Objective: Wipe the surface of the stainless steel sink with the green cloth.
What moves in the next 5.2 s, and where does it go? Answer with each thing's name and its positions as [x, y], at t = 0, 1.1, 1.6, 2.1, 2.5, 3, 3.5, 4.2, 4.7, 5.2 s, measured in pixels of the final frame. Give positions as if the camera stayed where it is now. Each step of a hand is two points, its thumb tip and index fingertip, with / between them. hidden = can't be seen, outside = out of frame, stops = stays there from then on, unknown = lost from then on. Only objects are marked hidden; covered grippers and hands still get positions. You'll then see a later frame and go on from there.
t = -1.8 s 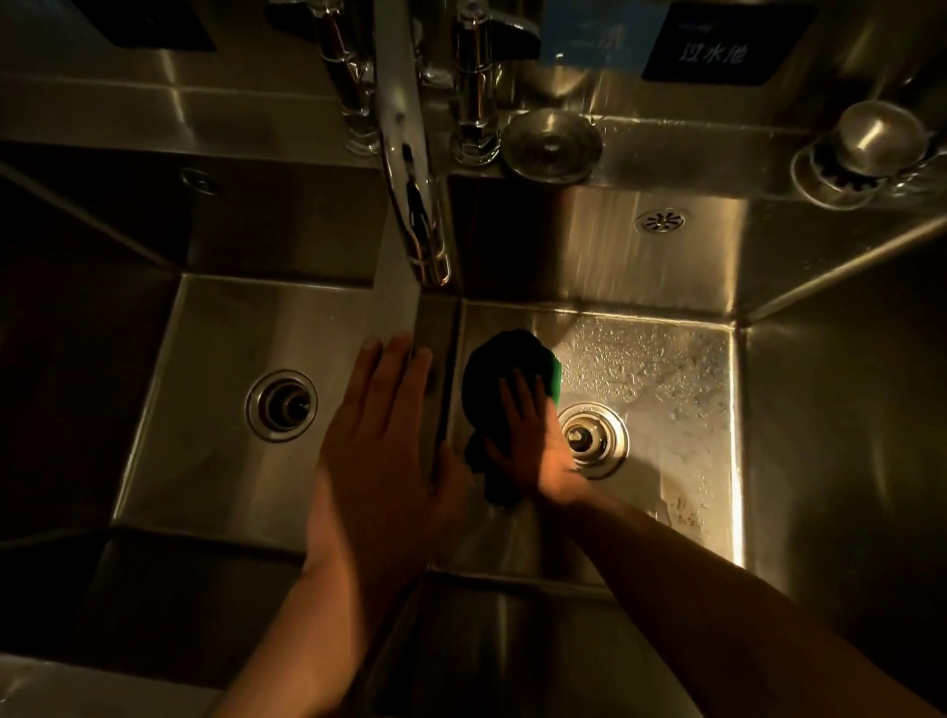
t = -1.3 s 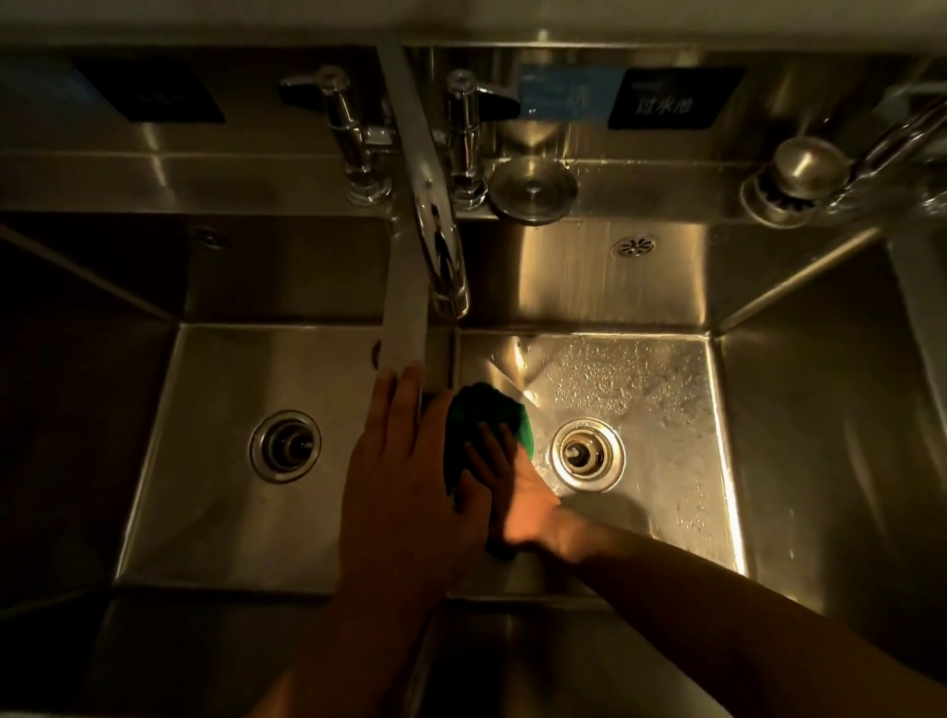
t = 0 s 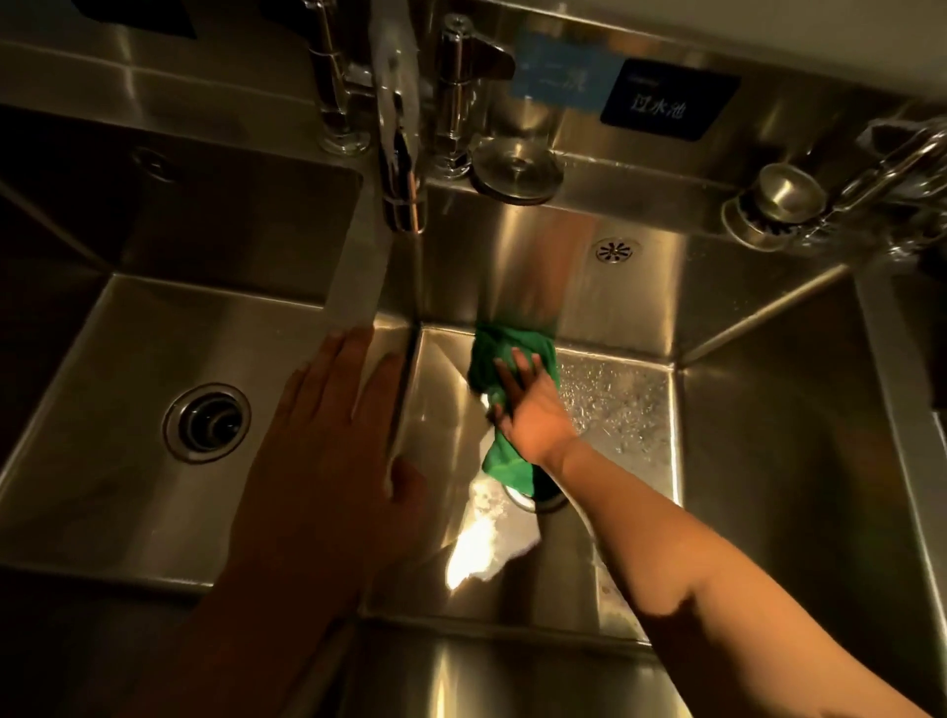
green cloth: [512, 388] [564, 486] [533, 507] [500, 528] [606, 508] [647, 434] [644, 423] [650, 508] [639, 428] [532, 384]
right hand: [496, 404]/[501, 360] [548, 553]/[549, 497] unknown

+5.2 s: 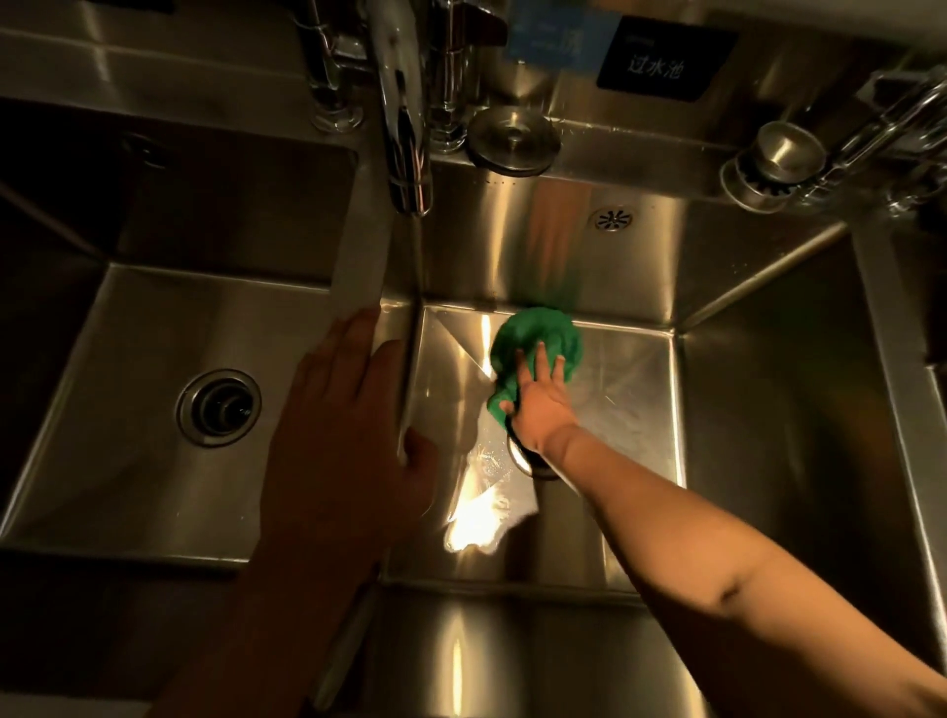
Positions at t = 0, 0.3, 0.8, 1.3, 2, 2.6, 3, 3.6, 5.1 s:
green cloth: [534, 355] [431, 405] [499, 503] [490, 421] [451, 421] [460, 472] [520, 375] [552, 489] [640, 389]
right hand: [505, 397]/[524, 350] [414, 418]/[426, 386] [526, 546]/[506, 523] [498, 421]/[495, 403] [430, 437]/[440, 377] [454, 491]/[420, 456] [516, 385]/[525, 338] [570, 558]/[554, 505] [625, 408]/[623, 351]

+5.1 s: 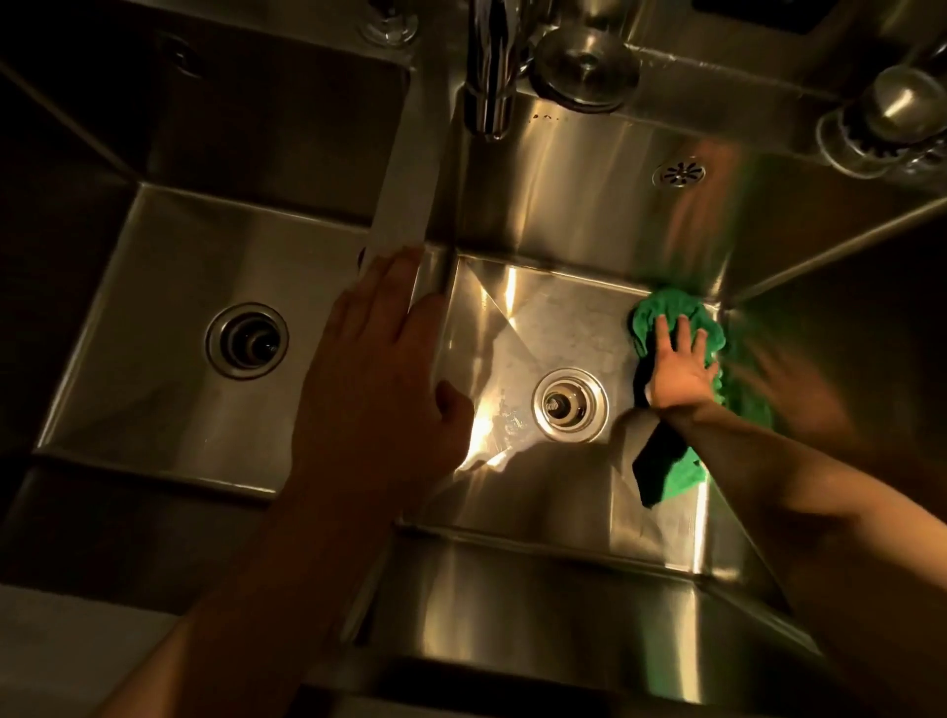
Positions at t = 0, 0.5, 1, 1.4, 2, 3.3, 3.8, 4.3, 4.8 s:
green cloth: [676, 363] [507, 327] [517, 455] [491, 504] [796, 593] outside outside outside outside
left hand: [440, 387]/[439, 294] [442, 386]/[441, 298] [439, 388]/[436, 283] [438, 392]/[435, 316] [469, 442]/[452, 365] outside/[627, 641] outside/[799, 696] outside outside
right hand: [657, 380]/[663, 321] [477, 350]/[485, 301] [472, 484]/[448, 444] [507, 521]/[480, 485] [845, 657]/[812, 534] outside outside outside outside

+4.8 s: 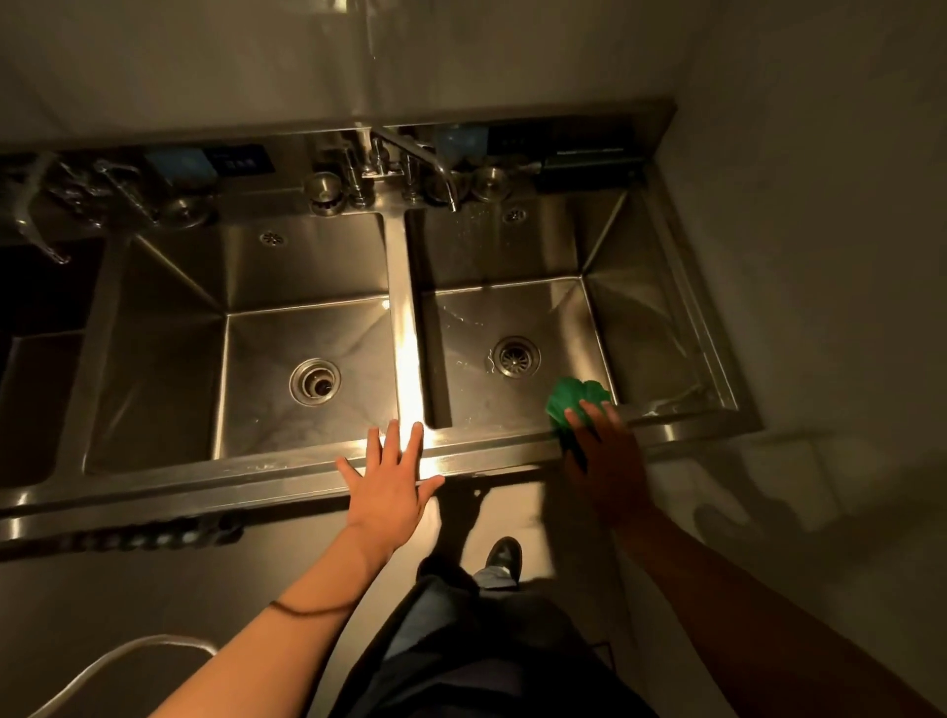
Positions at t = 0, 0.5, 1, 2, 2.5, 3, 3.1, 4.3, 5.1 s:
green cloth: [579, 409] [491, 425] [523, 430] [693, 408] [712, 361] [692, 323] [686, 312] [668, 262] [629, 395]
left hand: [440, 471]/[415, 423] [432, 475]/[414, 424] [496, 471]/[475, 429] [649, 425]/[630, 399] [649, 404]/[630, 389] [638, 372]/[619, 349] [636, 370]/[617, 348] [627, 365]/[605, 347] [573, 385]/[562, 358]
right hand: [570, 454]/[575, 419] [463, 472]/[475, 429] [524, 485]/[512, 429] [692, 440]/[684, 396] [700, 389]/[704, 350] [671, 355]/[682, 312] [667, 344]/[676, 300] [660, 298]/[659, 259] [648, 393]/[638, 369]

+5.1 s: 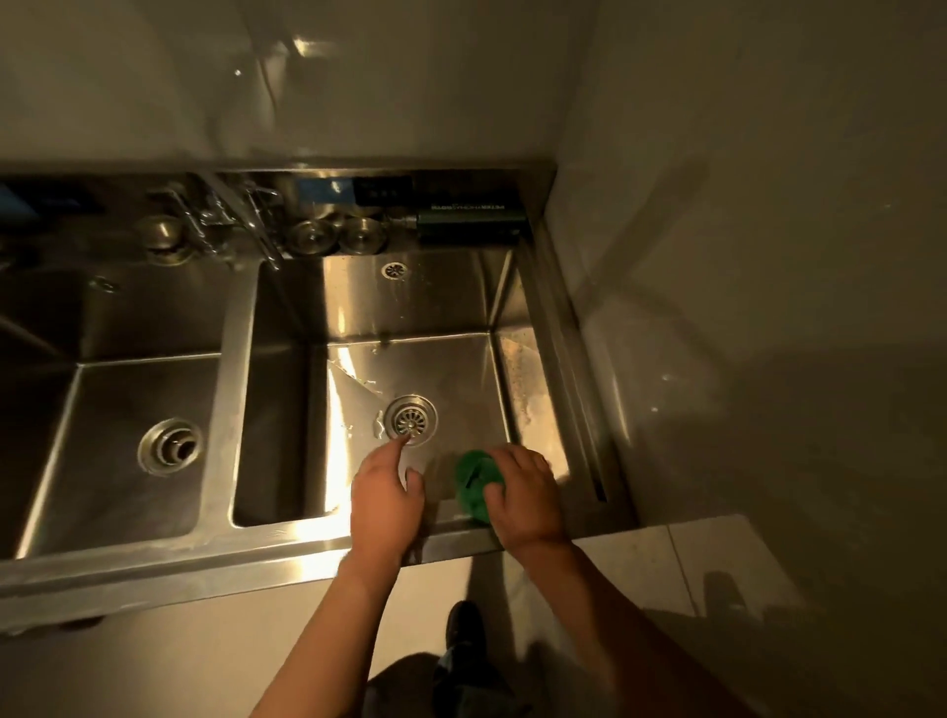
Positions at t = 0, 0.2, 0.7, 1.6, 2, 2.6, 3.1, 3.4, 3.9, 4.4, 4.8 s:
green cloth: [478, 484] [396, 483] [289, 456] [266, 377] [272, 400] [260, 381] [290, 380] [280, 418] [257, 504] [299, 522] [295, 529]
left hand: [412, 471]/[406, 437] [312, 470]/[301, 433] [186, 442]/[170, 421] [242, 384]/[237, 350] [242, 390]/[239, 354] [230, 395]/[242, 355] [231, 394]/[239, 354] [227, 398]/[236, 354] [225, 398]/[240, 354] [231, 394]/[239, 352] [234, 396]/[233, 356]
right hand: [496, 483]/[492, 451] [419, 481]/[412, 452] [307, 448]/[309, 430] [262, 365]/[275, 341] [278, 378]/[291, 368] [257, 359]/[263, 337] [286, 367]/[291, 362] unknown

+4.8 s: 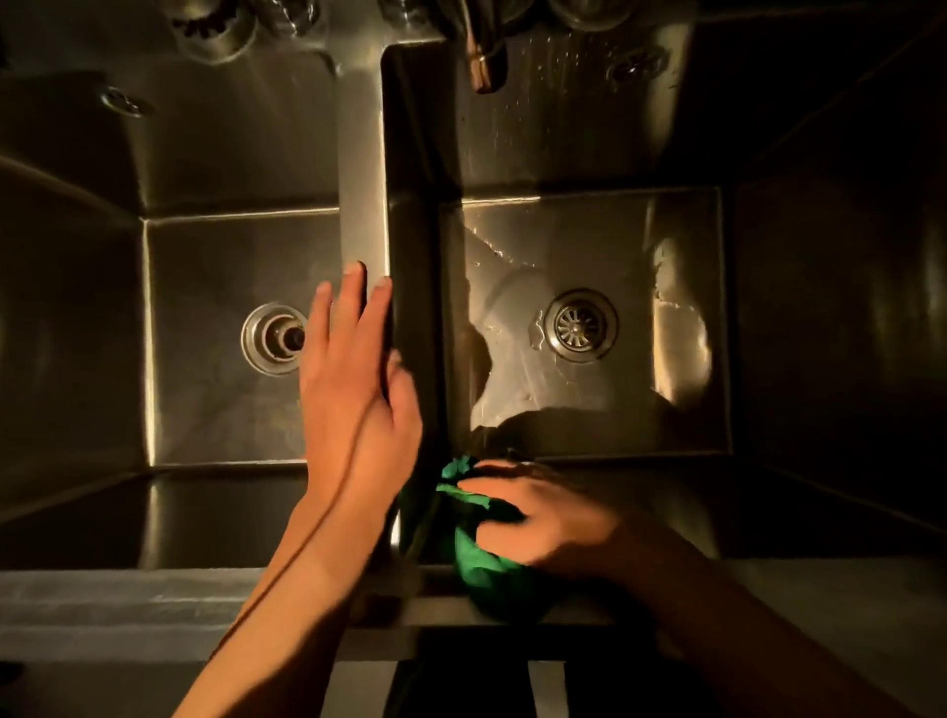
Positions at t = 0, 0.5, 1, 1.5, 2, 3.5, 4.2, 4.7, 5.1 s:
green cloth: [488, 545] [496, 542] [495, 521] [535, 500] [514, 513] [491, 499] [552, 461] [568, 497] [685, 398]
left hand: [386, 353]/[376, 277] [424, 471]/[407, 394] [432, 467]/[421, 403] [443, 476]/[434, 418] [443, 474]/[439, 424] [434, 470]/[436, 437] [438, 486]/[439, 436] [498, 490]/[499, 441] [675, 453]/[651, 423]
right hand: [469, 525]/[461, 480] [473, 515]/[450, 493] [467, 495]/[455, 485] [525, 487]/[513, 478] [499, 503]/[479, 482] [479, 509]/[464, 490] [569, 470]/[541, 448] [588, 502]/[564, 473] [691, 447]/[662, 405]

